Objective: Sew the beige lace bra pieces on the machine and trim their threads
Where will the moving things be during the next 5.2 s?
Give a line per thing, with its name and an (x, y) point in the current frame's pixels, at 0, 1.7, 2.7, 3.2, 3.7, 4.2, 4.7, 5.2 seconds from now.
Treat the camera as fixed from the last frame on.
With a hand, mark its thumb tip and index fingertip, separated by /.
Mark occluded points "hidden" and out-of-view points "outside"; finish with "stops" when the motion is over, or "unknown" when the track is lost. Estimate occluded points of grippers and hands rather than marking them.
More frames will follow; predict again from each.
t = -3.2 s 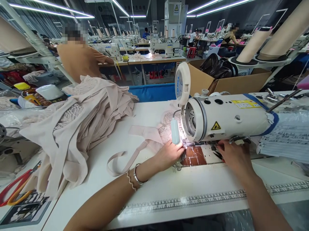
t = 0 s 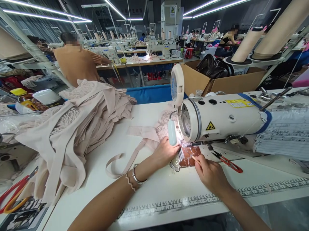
beige lace bra: (157, 133) (157, 130) (158, 125) (158, 124) (157, 133) (150, 172) (155, 177) (159, 188)
red-handled thread snips with black blades: (227, 162) (220, 163) (187, 148) (185, 149) (195, 163) hidden hidden (158, 225)
left hand: (175, 147)/(179, 147) (172, 146)/(176, 147) (173, 136)/(174, 139) (172, 136)/(173, 140) (162, 143)/(161, 147) (164, 202)/(162, 198) (170, 221)/(168, 224) (140, 208)/(143, 203)
right hand: (198, 160)/(196, 163) (222, 160)/(222, 156) (199, 130)/(204, 125) (197, 128)/(199, 121) (200, 155)/(196, 156) (166, 199)/(170, 203) (175, 207)/(173, 210) (160, 177)/(164, 175)

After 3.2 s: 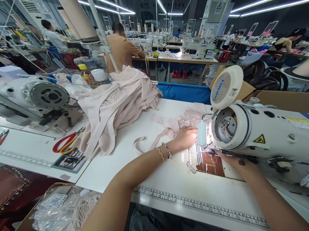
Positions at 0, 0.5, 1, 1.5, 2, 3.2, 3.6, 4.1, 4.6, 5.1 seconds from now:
beige lace bra: (182, 122) (183, 130) (176, 163) (178, 169) (174, 180) outside outside outside outside outside
red-handled thread snips with black blades: (221, 153) (227, 163) (207, 211) (210, 225) (184, 173) outside outside outside outside outside
left hand: (194, 138)/(194, 141) (185, 141)/(184, 144) (191, 193)/(183, 189) (189, 212)/(184, 214) (154, 190)/(157, 187) outside outside outside outside outside
right hand: (229, 138)/(231, 131) (223, 165)/(217, 165) (187, 192)/(187, 197) (194, 202)/(187, 205) (176, 171)/(180, 171) outside outside outside outside outside

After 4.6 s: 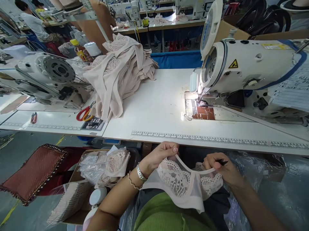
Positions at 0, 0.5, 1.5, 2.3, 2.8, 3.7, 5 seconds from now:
beige lace bra: (186, 183) (187, 183) (204, 185) (194, 168) (188, 160) (192, 188) (193, 174)
red-handled thread snips with black blades: (221, 163) (223, 163) hidden (223, 174) (232, 169) (214, 168) (219, 160)
left hand: (179, 149)/(169, 155) (180, 149)/(170, 154) (189, 148)/(188, 148) (183, 156)/(181, 157) (170, 147)/(169, 148) (201, 184)/(196, 171) (194, 161)/(186, 166)
right hand: (216, 163)/(217, 173) (218, 165)/(219, 173) (218, 180)/(219, 193) (209, 168)/(211, 178) (216, 158)/(219, 165) (201, 167)/(206, 174) (203, 155)/(209, 162)

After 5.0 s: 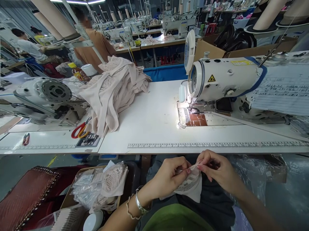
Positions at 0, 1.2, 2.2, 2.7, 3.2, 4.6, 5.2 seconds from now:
beige lace bra: (190, 184) (206, 201) (199, 174) (197, 175) (199, 174) (201, 177) (201, 177)
red-handled thread snips with black blades: (212, 166) (262, 178) (224, 163) (212, 168) (216, 165) (212, 162) (211, 161)
left hand: (189, 170)/(183, 175) (214, 173)/(207, 178) (199, 157)/(195, 164) (197, 158)/(198, 163) (197, 162)/(200, 164) (201, 162)/(202, 169) (202, 162)/(202, 168)
right hand: (197, 162)/(204, 169) (223, 170)/(229, 177) (213, 155)/(208, 165) (201, 161)/(200, 163) (201, 158)/(201, 163) (199, 158)/(203, 165) (207, 153)/(204, 159)

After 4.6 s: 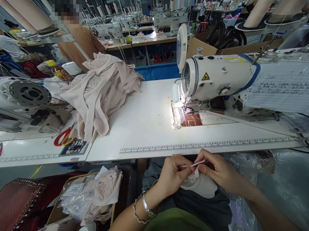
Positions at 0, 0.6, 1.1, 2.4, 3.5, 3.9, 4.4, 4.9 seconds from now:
beige lace bra: (198, 182) (198, 182) (197, 182) (195, 179) (197, 180) (189, 180) (186, 173) (184, 170)
red-handled thread snips with black blades: (209, 165) (208, 164) (206, 168) (208, 168) (209, 167) (244, 170) (238, 167) (228, 159)
left hand: (197, 165)/(199, 173) (198, 166)/(199, 172) (197, 166)/(189, 163) (191, 162)/(192, 166) (190, 164)/(196, 167) (171, 170)/(171, 174) (164, 166)/(162, 167) (161, 163)/(160, 163)
right hand: (195, 162)/(199, 168) (203, 156)/(201, 162) (191, 170)/(195, 166) (195, 163)/(196, 168) (193, 163)/(196, 169) (220, 161)/(218, 164) (218, 160)/(220, 160) (209, 154)/(208, 158)

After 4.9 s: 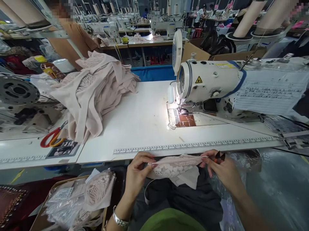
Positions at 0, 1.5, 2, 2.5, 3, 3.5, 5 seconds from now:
beige lace bra: (177, 169) (176, 170) (179, 169) (190, 185) (190, 179) stops
red-handled thread snips with black blades: (218, 157) (216, 156) (226, 158) (214, 171) (207, 170) (209, 164) (207, 162)
left hand: (155, 163)/(154, 164) (152, 159)/(147, 159) (154, 160)/(150, 160) (181, 179)/(183, 168) (188, 170)/(188, 175) (190, 170)/(191, 172) (187, 166)/(187, 170)
right hand: (201, 153)/(201, 157) (201, 156)/(201, 160) (205, 157)/(205, 158) (197, 170)/(202, 178) (191, 169)/(192, 175) (198, 163)/(194, 171) (195, 158)/(196, 163)

